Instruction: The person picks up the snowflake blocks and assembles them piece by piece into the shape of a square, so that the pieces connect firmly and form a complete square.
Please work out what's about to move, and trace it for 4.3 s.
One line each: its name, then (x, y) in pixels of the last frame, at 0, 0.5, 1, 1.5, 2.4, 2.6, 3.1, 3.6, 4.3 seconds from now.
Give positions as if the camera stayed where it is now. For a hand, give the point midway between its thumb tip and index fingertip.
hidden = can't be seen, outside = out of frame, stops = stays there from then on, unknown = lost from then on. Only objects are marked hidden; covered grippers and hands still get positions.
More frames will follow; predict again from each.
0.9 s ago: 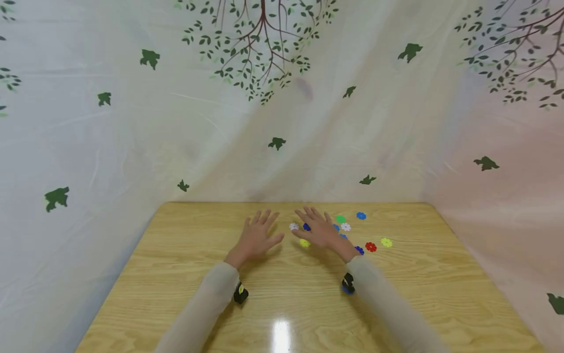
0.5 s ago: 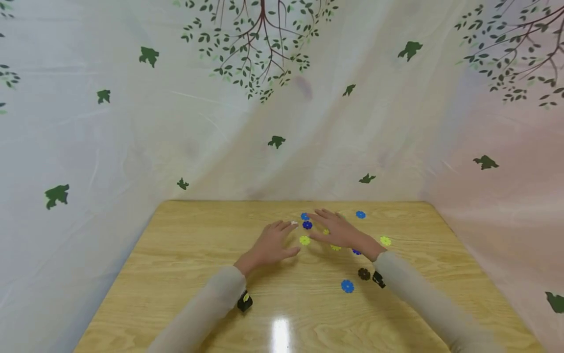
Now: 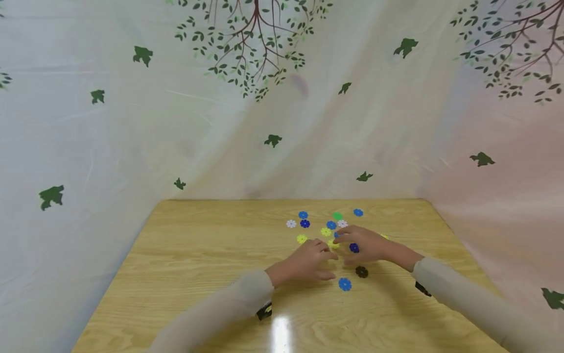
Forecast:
light blue snowflake block: (345, 284) (345, 284) (346, 286) (343, 285) (304, 247) (300, 243) (292, 236) stops
brown snowflake block: (361, 272) (361, 272) (357, 267) (354, 265) (326, 245) (315, 238) (305, 234) (301, 232) (299, 230)
left hand: (337, 268) (346, 287) (346, 287) (344, 286) (306, 244) (300, 239) (293, 233) (294, 231) (293, 228)
right hand: (340, 253) (357, 269) (355, 269) (355, 267) (327, 244) (315, 234) (308, 231) (304, 229) (302, 227)

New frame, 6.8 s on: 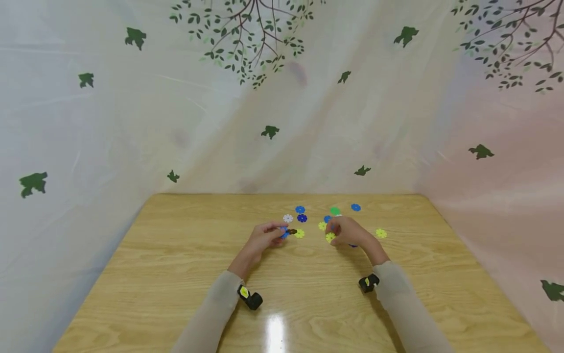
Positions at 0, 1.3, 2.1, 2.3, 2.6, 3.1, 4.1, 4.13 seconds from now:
light blue snowflake block: (285, 233) (282, 222) (279, 219) stops
brown snowflake block: (292, 231) (290, 220) stops
yellow snowflake block: (330, 237) (299, 217) stops
left hand: (287, 228) (285, 218) stops
right hand: (330, 239) (302, 214) stops

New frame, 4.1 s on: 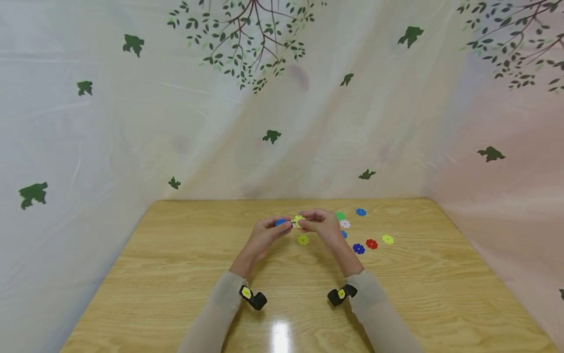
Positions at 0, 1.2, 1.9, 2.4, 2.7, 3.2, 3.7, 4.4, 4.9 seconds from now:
light blue snowflake block: (281, 223) (280, 224) (276, 225) (268, 224) stops
brown snowflake block: (291, 223) hidden hidden (276, 224) stops
yellow snowflake block: (298, 222) (296, 223) (292, 223) (285, 223) stops
yellow snowflake block: (302, 239) (302, 239) (302, 239) (302, 239) (302, 239) (302, 241) (300, 236) (295, 216) (292, 219)
right hand: (300, 218) (299, 219) (295, 220) (301, 230) (303, 239) (304, 242) (301, 234) (297, 215) (295, 216)

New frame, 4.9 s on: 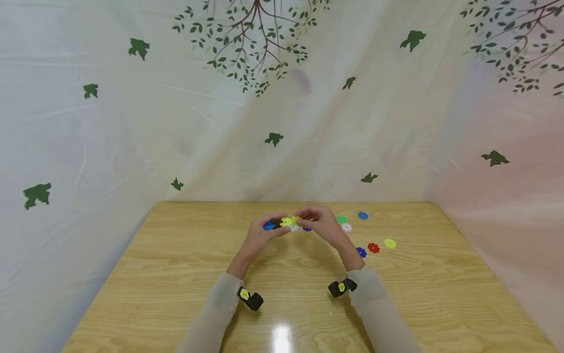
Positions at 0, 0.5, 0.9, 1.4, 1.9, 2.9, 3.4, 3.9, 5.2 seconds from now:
right hand: (296, 218) (298, 217) (299, 217) (297, 219) (297, 220) (296, 215) (295, 216) (314, 214) (352, 249)

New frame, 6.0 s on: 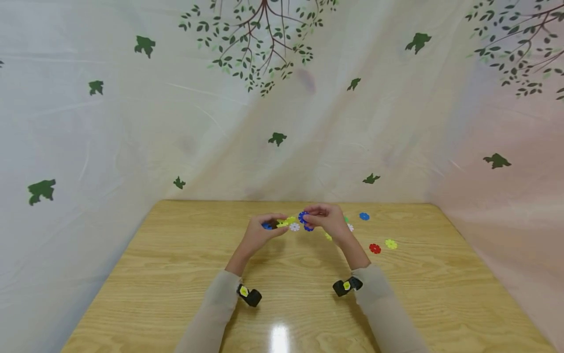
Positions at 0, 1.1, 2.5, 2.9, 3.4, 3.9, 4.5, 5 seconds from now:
light blue snowflake block: (267, 226) (271, 229) (273, 250) (271, 250) (269, 248) (269, 249) (272, 248) (274, 247)
brown snowflake block: (274, 225) (278, 228) (280, 246) (276, 244) (275, 243) stops
yellow snowflake block: (282, 224) (285, 227) (287, 241) (283, 239) (282, 236) stops
dark blue snowflake block: (303, 217) (303, 223) (299, 226) (293, 224) (290, 220) (286, 218) stops
yellow snowflake block: (329, 236) (329, 236) (329, 236) (329, 236) (329, 236) (330, 234) (325, 235) (302, 219)
right hand: (305, 214) (302, 218) (300, 220) (313, 216) (330, 230) (329, 235) (325, 235) (304, 218)

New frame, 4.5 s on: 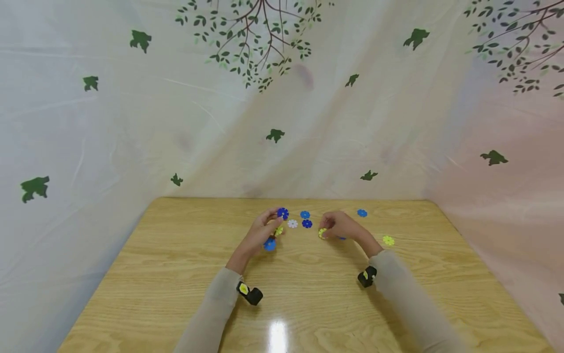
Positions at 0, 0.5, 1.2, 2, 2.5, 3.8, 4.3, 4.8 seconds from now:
light blue snowflake block: (270, 245) (272, 244) (270, 243) (271, 243) (272, 249) (279, 259) stops
brown snowflake block: (273, 237) (274, 237) (273, 236) (275, 237) (274, 241) (279, 249) stops
dark blue snowflake block: (282, 213) (282, 213) (282, 211) (284, 212) (282, 214) (276, 220) stops
yellow snowflake block: (323, 232) (300, 216) (292, 214) (292, 215) (288, 217) hidden hidden hidden
right hand: (323, 232) (302, 215) (294, 215) (294, 216) (291, 218) (288, 221) (315, 218) (314, 222)

